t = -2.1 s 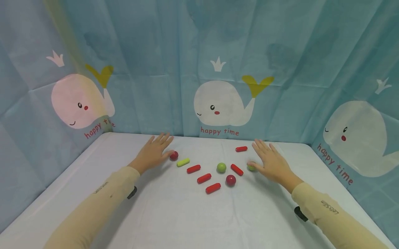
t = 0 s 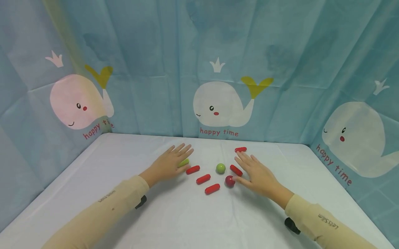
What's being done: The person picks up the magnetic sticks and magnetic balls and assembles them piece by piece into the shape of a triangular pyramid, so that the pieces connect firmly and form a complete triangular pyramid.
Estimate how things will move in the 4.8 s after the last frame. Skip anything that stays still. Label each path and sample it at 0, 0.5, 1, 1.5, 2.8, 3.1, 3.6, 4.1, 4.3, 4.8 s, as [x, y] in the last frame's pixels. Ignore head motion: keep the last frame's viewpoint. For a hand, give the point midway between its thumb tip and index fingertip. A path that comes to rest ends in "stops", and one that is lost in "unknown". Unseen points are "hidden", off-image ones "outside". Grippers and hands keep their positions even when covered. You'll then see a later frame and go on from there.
left hand: [187, 159] [191, 163] [198, 168] [204, 174] [210, 186] [210, 186] [210, 189] [208, 193] stops
right hand: [231, 170] [228, 172] [228, 172] [230, 171] [228, 169] [227, 170] [225, 175] [226, 181] stops

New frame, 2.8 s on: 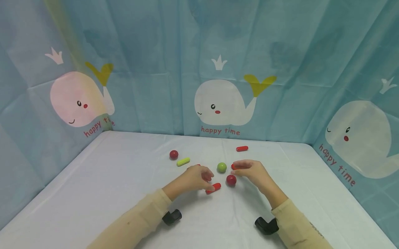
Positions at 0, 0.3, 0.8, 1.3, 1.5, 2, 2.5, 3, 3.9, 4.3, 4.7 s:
red magnetic stick: [213, 188] [213, 188] [213, 188] [213, 190] [212, 190] [213, 191] [211, 190] [206, 173] stops
dark red magnetic ball: [231, 181] [231, 181] [231, 181] [231, 182] [230, 183] [230, 183] [230, 182] [222, 171] stops
left hand: [211, 185] [210, 186] [210, 189] [209, 193] [207, 194] [208, 194] [206, 194] [201, 175] [203, 175] [202, 175] [199, 168]
right hand: [229, 169] [228, 169] [227, 175] [227, 180] [226, 182] [226, 183] [225, 181] [218, 170] stops

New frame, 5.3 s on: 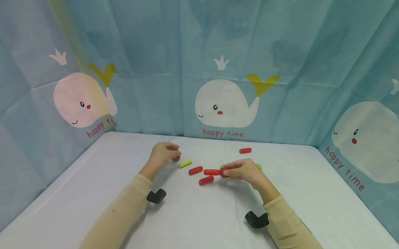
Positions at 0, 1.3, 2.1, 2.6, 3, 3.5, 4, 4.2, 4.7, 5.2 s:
dark red magnetic ball: hidden [175, 157] [172, 164] [174, 162] [181, 162] [187, 164] [190, 165] [190, 165] [193, 167] [194, 171]
left hand: [175, 151] [171, 156] [168, 163] [172, 160] [179, 160] [185, 162] [187, 163] [188, 164] [190, 165] [193, 170]

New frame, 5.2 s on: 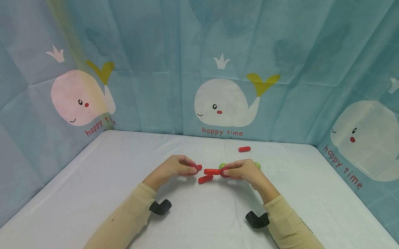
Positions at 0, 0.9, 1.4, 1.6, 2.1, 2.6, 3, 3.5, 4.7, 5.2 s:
red magnetic stick: [212, 172] [212, 172] [210, 173] [210, 173] [211, 172] [209, 172] [210, 174] [212, 177] [220, 176] [220, 176]
dark red magnetic ball: [224, 172] [224, 173] [223, 173] [223, 173] [222, 173] [222, 175] [222, 179] [224, 183] [231, 185] [232, 185]
dark red magnetic ball: [194, 169] [196, 171] [198, 172] [198, 172] [198, 171] [196, 169] [197, 169] [200, 171] [210, 166] [210, 167]
left hand: [192, 169] [194, 172] [195, 172] [196, 173] [196, 171] [195, 168] [195, 169] [197, 170] [200, 178] [200, 181]
right hand: [221, 170] [220, 171] [220, 171] [219, 171] [219, 171] [217, 173] [216, 176] [214, 179] [218, 175] [217, 175]

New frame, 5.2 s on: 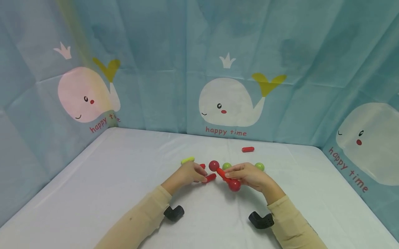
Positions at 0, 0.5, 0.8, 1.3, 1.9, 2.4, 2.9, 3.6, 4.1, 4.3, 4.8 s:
red magnetic stick: [224, 176] [224, 176] [224, 177] [223, 178] [223, 179] [223, 180] [222, 180] [224, 183] [225, 185] stops
dark red magnetic ball: [235, 185] [235, 185] [236, 186] [235, 188] [234, 188] [234, 189] [234, 189] [234, 193] [235, 198] stops
dark red magnetic ball: [214, 166] [215, 166] [215, 167] [213, 169] [213, 170] [213, 170] [212, 172] [214, 173] [216, 175] stops
red magnetic stick: [209, 178] [203, 183] [198, 185] [195, 187] [197, 181] [199, 178] [201, 179] [202, 179] stops
left hand: [203, 180] [196, 185] [191, 186] [192, 189] [194, 184] [197, 180] [198, 180] [200, 180] stops
right hand: [220, 175] [221, 175] [222, 176] [221, 178] [220, 179] [220, 179] [220, 180] [220, 182] stops

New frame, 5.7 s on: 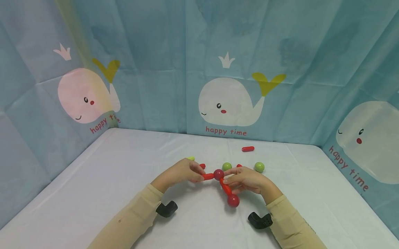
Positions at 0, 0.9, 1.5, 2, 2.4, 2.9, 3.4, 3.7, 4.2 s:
red magnetic stick: [226, 187] [226, 192] [233, 192] [245, 195] [249, 194] [248, 193] [244, 190] [240, 188] [234, 183]
dark red magnetic ball: [233, 201] [232, 208] [238, 208] [251, 211] [255, 211] [254, 209] [249, 206] [245, 203] [238, 198]
dark red magnetic ball: [219, 175] [220, 178] [227, 179] [240, 180] [244, 180] [244, 179] [240, 176] [236, 174] [230, 170]
red magnetic stick: [206, 177] [206, 181] [213, 179] [226, 179] [230, 179] [230, 178] [226, 175] [223, 173] [217, 169]
green magnetic ball: [227, 167] [227, 167] [227, 167] [227, 167] [227, 167] [224, 171] [211, 179] [203, 181] [199, 175]
left hand: [200, 180] [203, 177] [209, 165] [220, 161] [226, 165] [224, 174] [210, 182] [203, 184] [198, 177]
right hand: [219, 180] [218, 183] [224, 183] [238, 184] [242, 184] [242, 183] [238, 180] [234, 177] [228, 173]

